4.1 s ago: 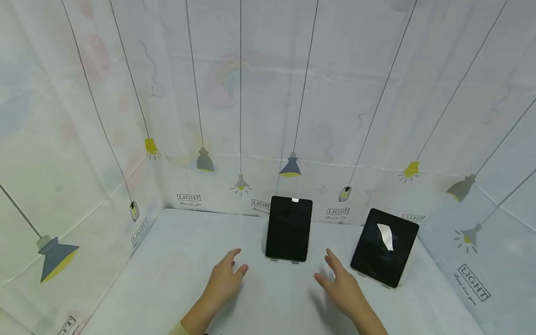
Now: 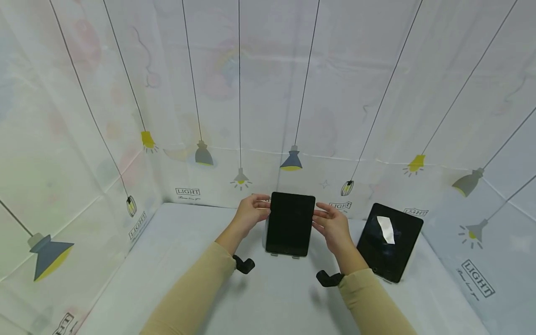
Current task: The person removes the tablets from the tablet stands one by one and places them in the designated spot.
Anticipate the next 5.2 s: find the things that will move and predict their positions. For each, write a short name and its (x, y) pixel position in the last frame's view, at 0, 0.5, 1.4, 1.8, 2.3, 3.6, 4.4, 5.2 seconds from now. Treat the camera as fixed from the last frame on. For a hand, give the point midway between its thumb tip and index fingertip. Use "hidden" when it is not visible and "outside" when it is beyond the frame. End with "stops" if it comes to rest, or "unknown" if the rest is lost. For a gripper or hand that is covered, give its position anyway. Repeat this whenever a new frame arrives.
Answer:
black tablet: (290, 224) (290, 225) (291, 226) (290, 225) (290, 230) (286, 251) (280, 266) (277, 277)
left hand: (277, 203) (279, 203) (279, 204) (279, 203) (278, 205) (274, 221) (268, 234) (265, 244)
right hand: (321, 208) (318, 209) (317, 210) (318, 209) (317, 211) (315, 228) (308, 240) (304, 250)

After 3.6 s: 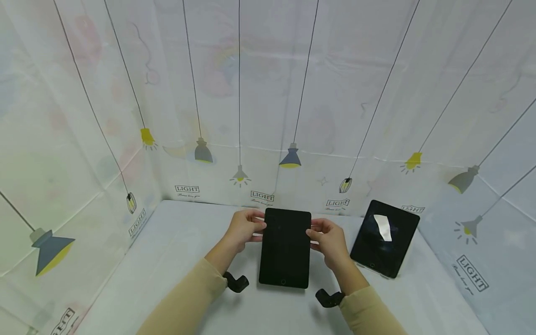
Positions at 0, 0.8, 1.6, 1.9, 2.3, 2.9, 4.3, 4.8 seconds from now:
black tablet: (286, 248) (279, 262) (276, 273) (274, 275) (272, 279) (270, 285) (268, 294) (267, 297)
left hand: (273, 218) (267, 231) (264, 241) (263, 244) (261, 246) (260, 251) (256, 261) (255, 263)
right hand: (313, 224) (307, 237) (303, 246) (302, 250) (300, 252) (297, 259) (297, 267) (297, 269)

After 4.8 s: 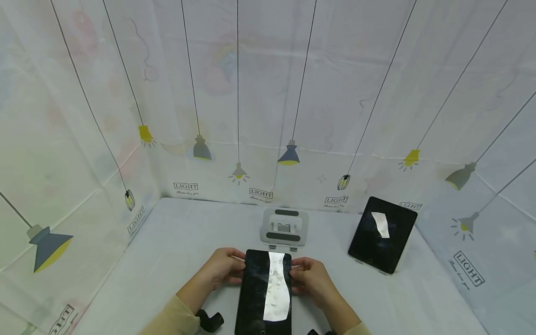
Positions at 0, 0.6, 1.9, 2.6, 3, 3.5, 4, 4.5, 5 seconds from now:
left hand: (253, 260) (252, 263) (248, 264) (247, 259) (250, 254) (261, 252) (273, 248) (287, 248) (301, 247)
right hand: (296, 266) (295, 268) (296, 271) (300, 270) (303, 266) (311, 264) (324, 263) (340, 264) (362, 264)

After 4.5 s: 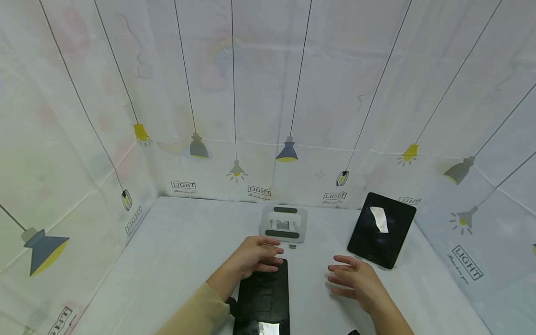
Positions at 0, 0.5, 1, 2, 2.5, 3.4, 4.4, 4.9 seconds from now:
left hand: (286, 245) (300, 244) (312, 241) (336, 230) (348, 225) (361, 216) (368, 209) (368, 208)
right hand: (339, 261) (361, 260) (377, 261) (410, 253) (414, 248) (420, 235) (419, 222) (419, 222)

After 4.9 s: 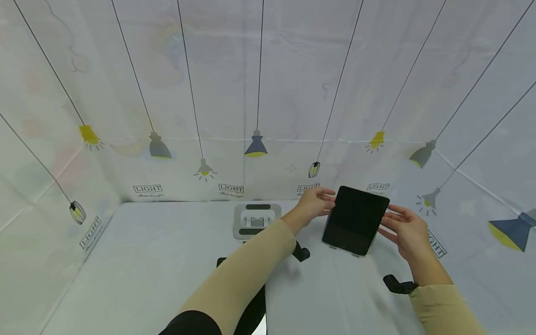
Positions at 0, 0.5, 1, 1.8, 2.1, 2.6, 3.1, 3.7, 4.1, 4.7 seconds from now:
black tablet: (356, 221) (356, 223) (356, 224) (343, 233) (338, 237) (335, 247) (332, 257) (329, 270) (327, 276) (323, 286)
left hand: (340, 199) (343, 202) (341, 201) (328, 207) (323, 211) (317, 220) (313, 230) (310, 241) (309, 247) (304, 256)
right hand: (387, 209) (384, 212) (384, 212) (370, 214) (365, 215) (358, 221) (354, 230) (350, 241) (348, 248) (344, 257)

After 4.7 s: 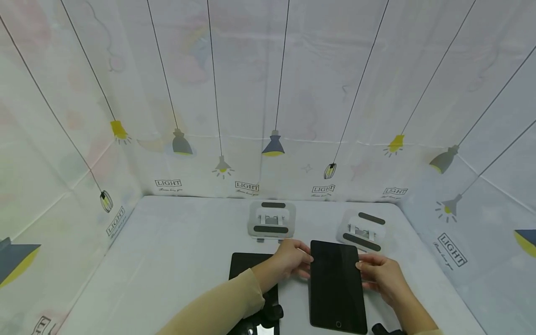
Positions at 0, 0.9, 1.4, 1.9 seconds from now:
black tablet: (337, 287) (331, 295) (330, 298) (328, 299)
left hand: (318, 255) (313, 266) (310, 267) (309, 269)
right hand: (359, 259) (354, 270) (355, 272) (357, 275)

